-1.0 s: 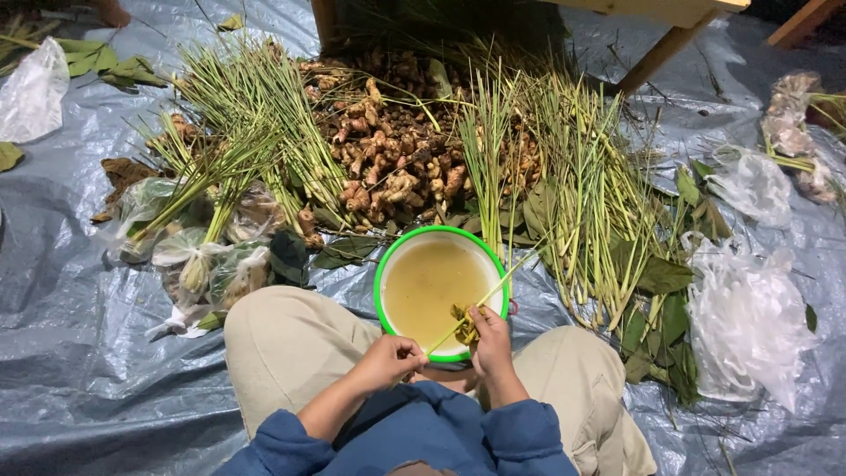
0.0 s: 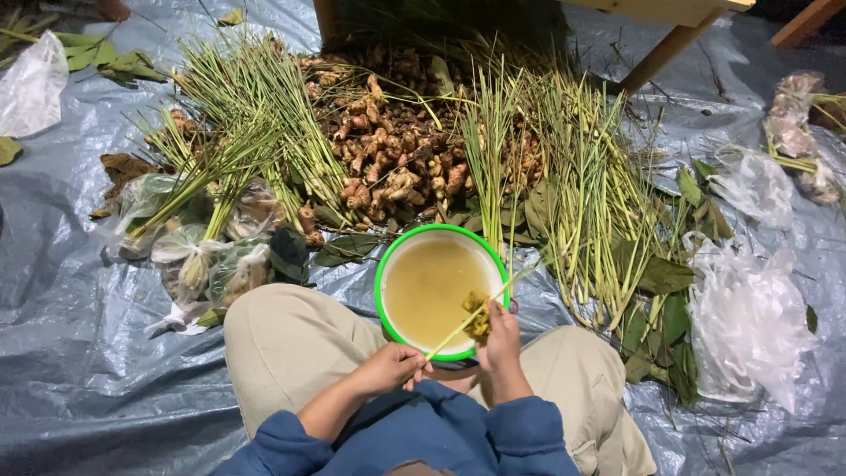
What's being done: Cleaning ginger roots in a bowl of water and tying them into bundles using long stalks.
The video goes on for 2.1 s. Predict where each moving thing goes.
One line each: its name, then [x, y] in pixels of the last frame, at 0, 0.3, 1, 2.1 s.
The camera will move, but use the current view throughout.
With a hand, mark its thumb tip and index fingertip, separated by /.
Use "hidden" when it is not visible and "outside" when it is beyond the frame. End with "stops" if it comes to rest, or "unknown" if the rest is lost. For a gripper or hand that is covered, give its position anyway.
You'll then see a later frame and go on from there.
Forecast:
long green lemongrass stalk: [484, 305] [476, 292] [462, 282] [481, 288]
yellow-brown scrubbing sponge: [476, 317] [453, 325] [425, 339] [437, 337]
left hand: [422, 361]/[429, 373] [424, 354]/[430, 368] [418, 338]/[419, 350] [417, 333]/[420, 347]
right hand: [494, 304]/[483, 299] [466, 311]/[456, 310] [427, 329]/[422, 332] [442, 319]/[440, 326]

